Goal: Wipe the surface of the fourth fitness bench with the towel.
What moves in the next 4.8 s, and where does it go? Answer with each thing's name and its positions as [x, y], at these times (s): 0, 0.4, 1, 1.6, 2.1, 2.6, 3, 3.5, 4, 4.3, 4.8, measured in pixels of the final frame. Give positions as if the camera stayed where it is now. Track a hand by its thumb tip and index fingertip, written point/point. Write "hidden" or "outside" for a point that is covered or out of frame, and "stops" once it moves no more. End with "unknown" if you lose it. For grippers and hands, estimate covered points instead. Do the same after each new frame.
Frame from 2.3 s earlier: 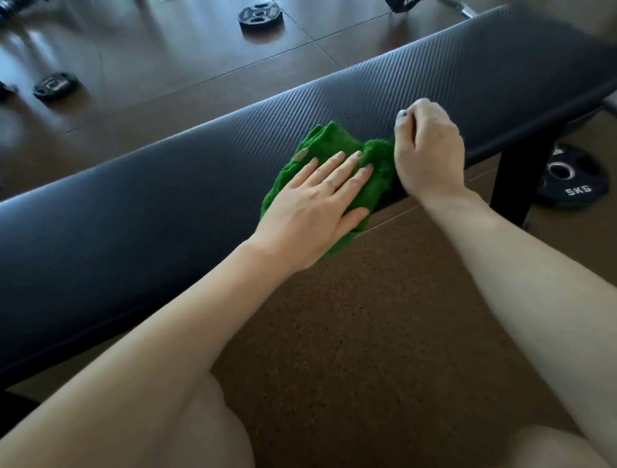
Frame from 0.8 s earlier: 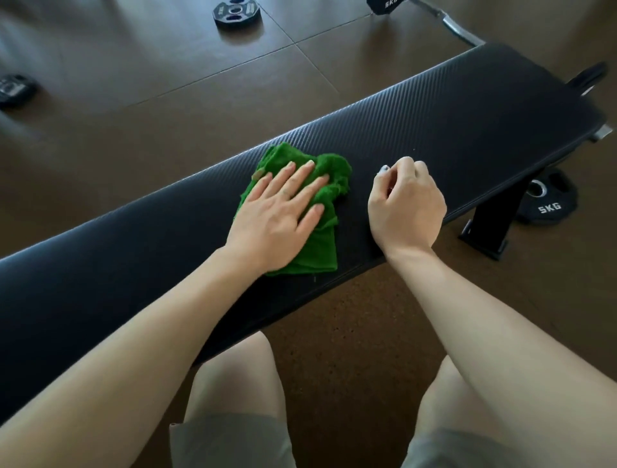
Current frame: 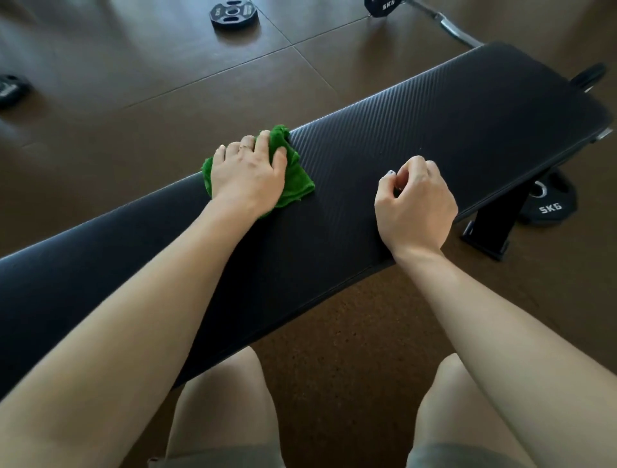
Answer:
green towel: [262, 171] [292, 198] [332, 236] [397, 167] [402, 207] [403, 211] [426, 187] [371, 158] [365, 170] [393, 120] [359, 131]
left hand: [279, 150]/[263, 132] [323, 193]/[314, 159] [369, 265]/[368, 228] [433, 158]/[424, 130] [424, 238]/[428, 192] [413, 251]/[427, 204] [455, 224]/[453, 177] [400, 152]/[391, 121] [390, 164]/[389, 137] [415, 108]/[408, 86] [380, 114]/[366, 93]
right hand: [395, 171]/[400, 187] [396, 172]/[400, 188] [419, 167]/[408, 190] [484, 140]/[482, 157] [479, 142]/[475, 158] [488, 143]/[479, 158] [491, 137]/[486, 155] [472, 142]/[471, 157] [479, 141]/[477, 157] stops

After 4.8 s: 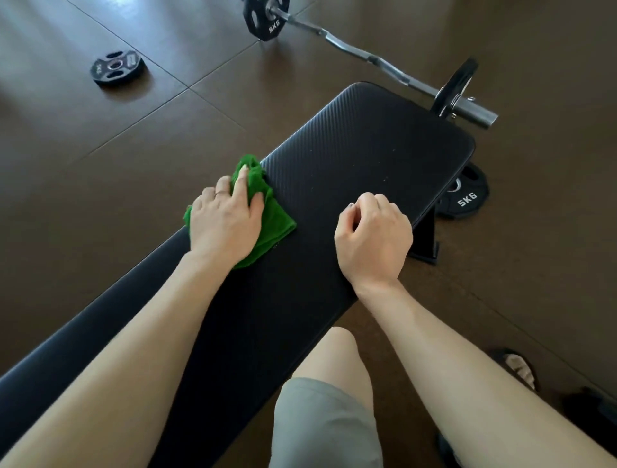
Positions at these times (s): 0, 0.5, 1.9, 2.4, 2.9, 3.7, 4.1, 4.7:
green towel: [244, 212] [298, 255] [367, 185] [396, 183] [404, 187] [419, 177] [437, 162] [429, 165]
left hand: [258, 193]/[241, 170] [321, 262]/[315, 226] [279, 220]/[255, 192] [277, 221]/[255, 193] [296, 211]/[271, 193] [296, 210]/[276, 197] stops
right hand: [358, 205]/[360, 224] [366, 200]/[361, 228] [343, 181]/[343, 152] [375, 183]/[369, 159] [387, 179]/[384, 154] [411, 175]/[421, 154] [447, 142]/[465, 123] [438, 144]/[466, 131]

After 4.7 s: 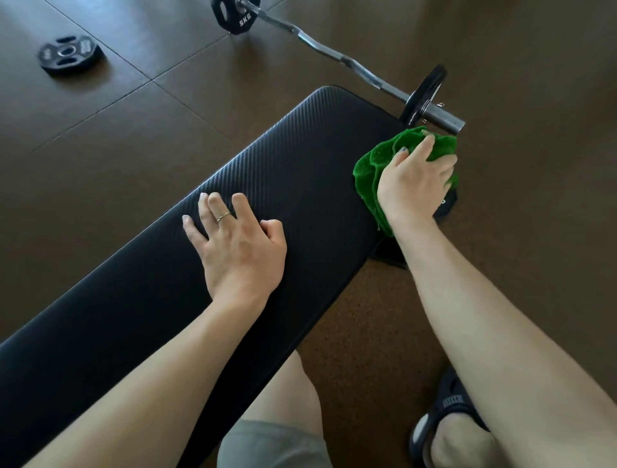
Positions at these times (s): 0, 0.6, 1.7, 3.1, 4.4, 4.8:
green towel: [398, 174] [307, 200] [376, 140] [291, 157] [258, 170] [264, 208]
left hand: [260, 222]/[239, 207] [260, 223]/[237, 203] [259, 223]/[237, 206] [258, 222]/[237, 203] [157, 225]/[165, 226] [71, 277]/[93, 294]
right hand: [407, 153]/[434, 141] [292, 201]/[291, 167] [380, 113]/[387, 101] [282, 167]/[271, 144] [243, 176]/[238, 147] [252, 213]/[241, 184]

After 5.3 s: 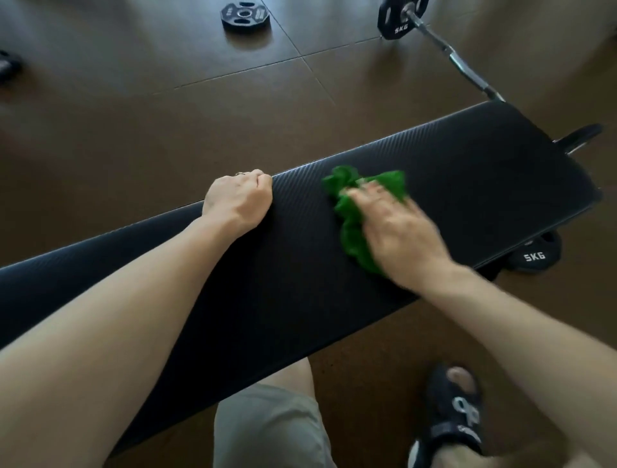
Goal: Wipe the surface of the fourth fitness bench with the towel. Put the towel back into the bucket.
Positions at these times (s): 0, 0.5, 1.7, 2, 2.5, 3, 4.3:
green towel: [364, 212] [201, 243] [355, 145] hidden hidden hidden hidden
left hand: [247, 177]/[261, 192] [185, 163]/[197, 195] [317, 79]/[308, 82] unknown
right hand: [369, 217]/[355, 191] [195, 262]/[175, 229] [366, 76]/[325, 115] unknown

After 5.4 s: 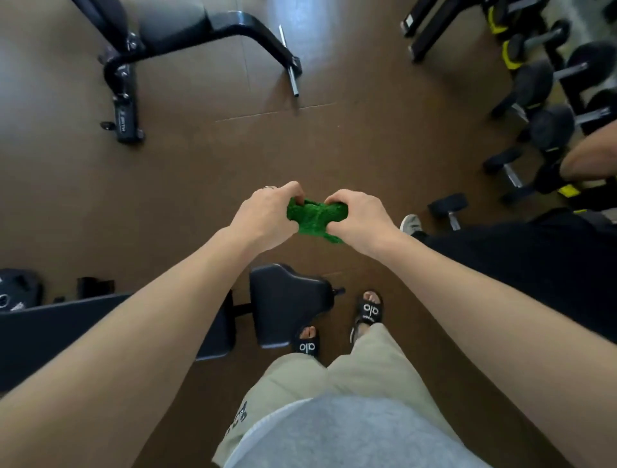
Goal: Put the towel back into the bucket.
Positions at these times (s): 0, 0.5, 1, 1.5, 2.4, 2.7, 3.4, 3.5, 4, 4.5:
green towel: [317, 217] [343, 101] [354, 2] outside outside outside outside outside outside outside
left hand: [288, 222]/[300, 201] [322, 96]/[320, 91] outside outside outside outside outside outside outside outside
right hand: [332, 227]/[325, 204] [359, 96]/[357, 99] outside/[365, 5] outside outside outside outside outside outside outside

